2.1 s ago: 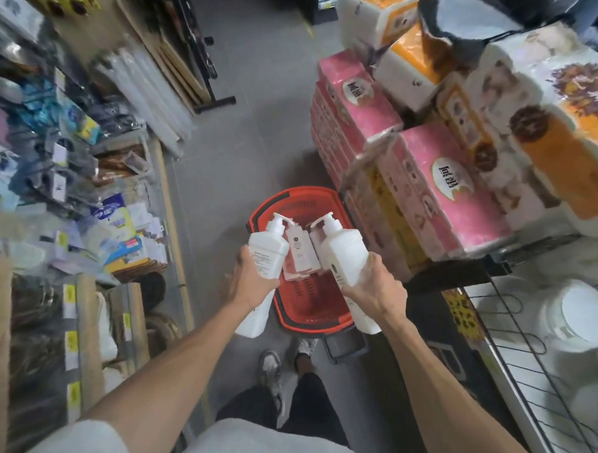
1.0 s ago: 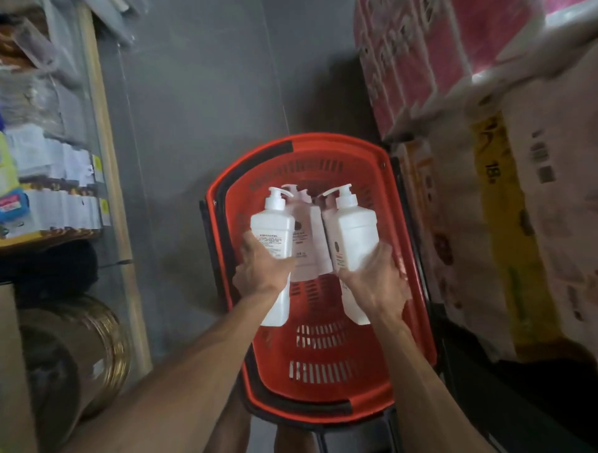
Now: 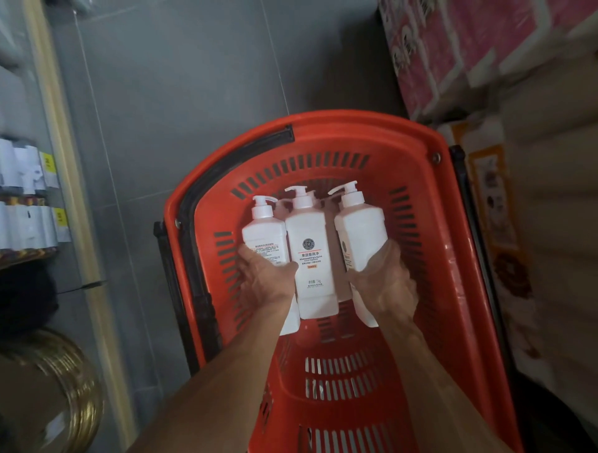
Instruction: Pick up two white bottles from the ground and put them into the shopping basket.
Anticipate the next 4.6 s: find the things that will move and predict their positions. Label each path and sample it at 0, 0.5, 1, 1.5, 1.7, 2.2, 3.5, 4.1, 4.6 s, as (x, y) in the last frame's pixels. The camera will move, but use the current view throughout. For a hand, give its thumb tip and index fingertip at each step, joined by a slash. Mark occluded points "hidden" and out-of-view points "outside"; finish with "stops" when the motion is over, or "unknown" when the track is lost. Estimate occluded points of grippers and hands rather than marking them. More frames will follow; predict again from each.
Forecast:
white pump bottle: (272, 272) (274, 268) (275, 267) (278, 255) (278, 255) (278, 255) hidden hidden hidden
white pump bottle: (366, 260) (359, 250) (356, 247) (352, 245) (352, 245) (352, 245) hidden hidden hidden
left hand: (293, 262)/(247, 250) (295, 259)/(248, 245) (287, 276)/(270, 241) (283, 431)/(340, 323) unknown
right hand: (346, 265)/(384, 250) (336, 248)/(374, 241) (347, 268)/(377, 241) (456, 434)/(485, 342) unknown

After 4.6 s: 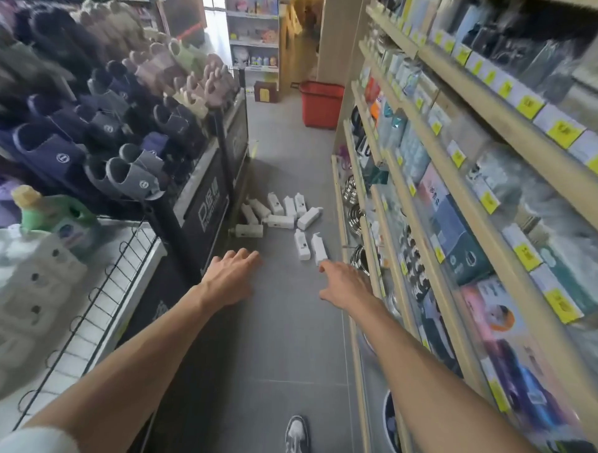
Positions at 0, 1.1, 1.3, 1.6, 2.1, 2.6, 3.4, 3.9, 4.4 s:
left hand: (251, 285)/(260, 257) (254, 172)/(260, 155) (255, 165)/(260, 151) (262, 142)/(262, 131) (248, 138)/(250, 131) (247, 165)/(246, 161) (251, 223)/(244, 232) (246, 227)/(241, 240) (247, 228)/(236, 235)
right hand: (322, 291)/(323, 268) (301, 170)/(302, 161) (298, 162)/(299, 154) (295, 143)/(295, 137) (282, 135)/(282, 132) (276, 162)/(278, 160) (276, 219)/(278, 214) (276, 226)/(276, 218) (275, 225)/(276, 219)

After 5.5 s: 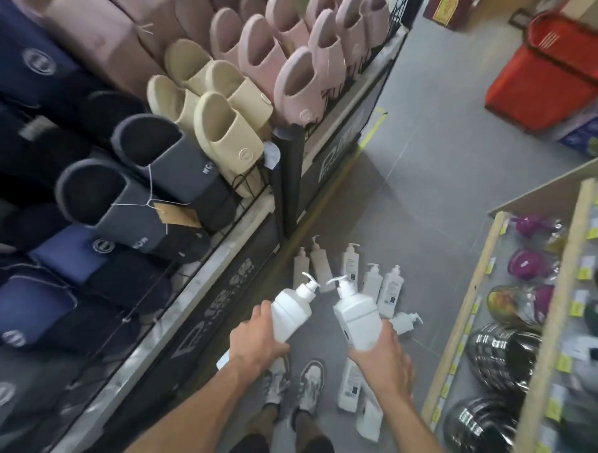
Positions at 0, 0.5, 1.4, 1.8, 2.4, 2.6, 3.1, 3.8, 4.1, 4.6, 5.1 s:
white pump bottle: (271, 329) (222, 385) outside outside hidden hidden hidden hidden hidden hidden hidden
white pump bottle: (363, 332) (349, 344) outside outside hidden hidden hidden hidden hidden hidden hidden
left hand: (288, 347)/(268, 314) (251, 404)/(209, 364) outside outside unknown
right hand: (351, 350)/(379, 325) (340, 372)/(362, 328) outside outside unknown

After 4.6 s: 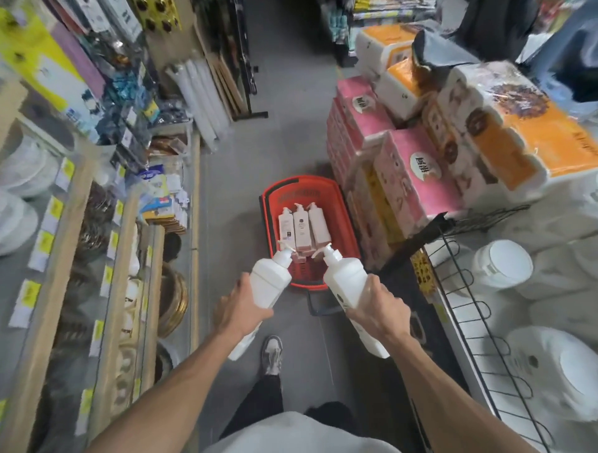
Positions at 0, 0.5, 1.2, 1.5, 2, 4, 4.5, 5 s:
white pump bottle: (258, 302) (272, 237) (314, 205) (303, 192) (314, 210) (315, 260) (319, 254) (324, 247)
white pump bottle: (355, 302) (339, 253) (356, 237) (331, 234) (323, 239) hidden hidden (326, 257)
left hand: (271, 308)/(247, 284) (280, 245)/(265, 224) (318, 212)/(314, 192) (307, 199)/(311, 180) (315, 217)/(321, 200) (314, 267)/(316, 253) unknown
right hand: (344, 308)/(366, 282) (329, 253)/(352, 239) (342, 228)/(370, 231) (324, 224)/(342, 234) (318, 227)/(334, 243) unknown

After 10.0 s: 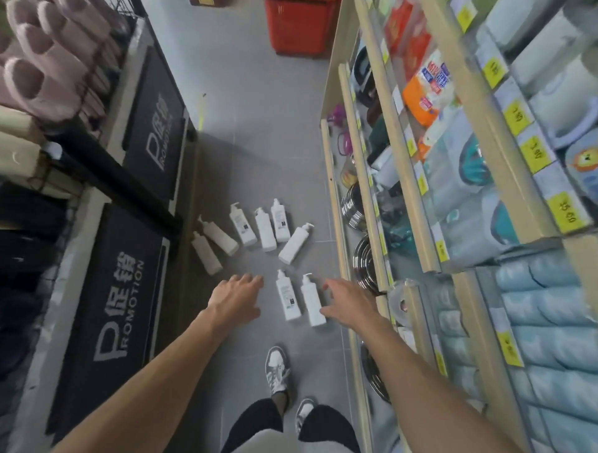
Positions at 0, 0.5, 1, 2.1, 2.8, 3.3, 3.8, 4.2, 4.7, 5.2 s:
white pump bottle: (288, 296) (288, 296) (288, 296) (286, 295) (267, 270) (229, 262) (183, 268) (157, 275) (125, 429) outside
white pump bottle: (313, 302) (313, 302) (313, 302) (310, 302) (315, 269) (313, 258) (289, 254) (260, 238) (202, 294) outside
left hand: (258, 303)/(263, 277) (276, 289)/(278, 273) (287, 290)/(279, 279) (293, 289)/(278, 289) (278, 263)/(257, 259) (250, 249)/(215, 248) (210, 254)/(167, 250) (184, 256)/(134, 266) (136, 396)/(85, 447) outside
right hand: (319, 308)/(322, 288) (316, 288)/(316, 276) (307, 297)/(311, 284) (302, 300)/(314, 289) (303, 264)/(321, 245) (291, 253)/(326, 231) (266, 256)/(299, 223) (239, 249)/(259, 205) (190, 312)/(182, 268) outside

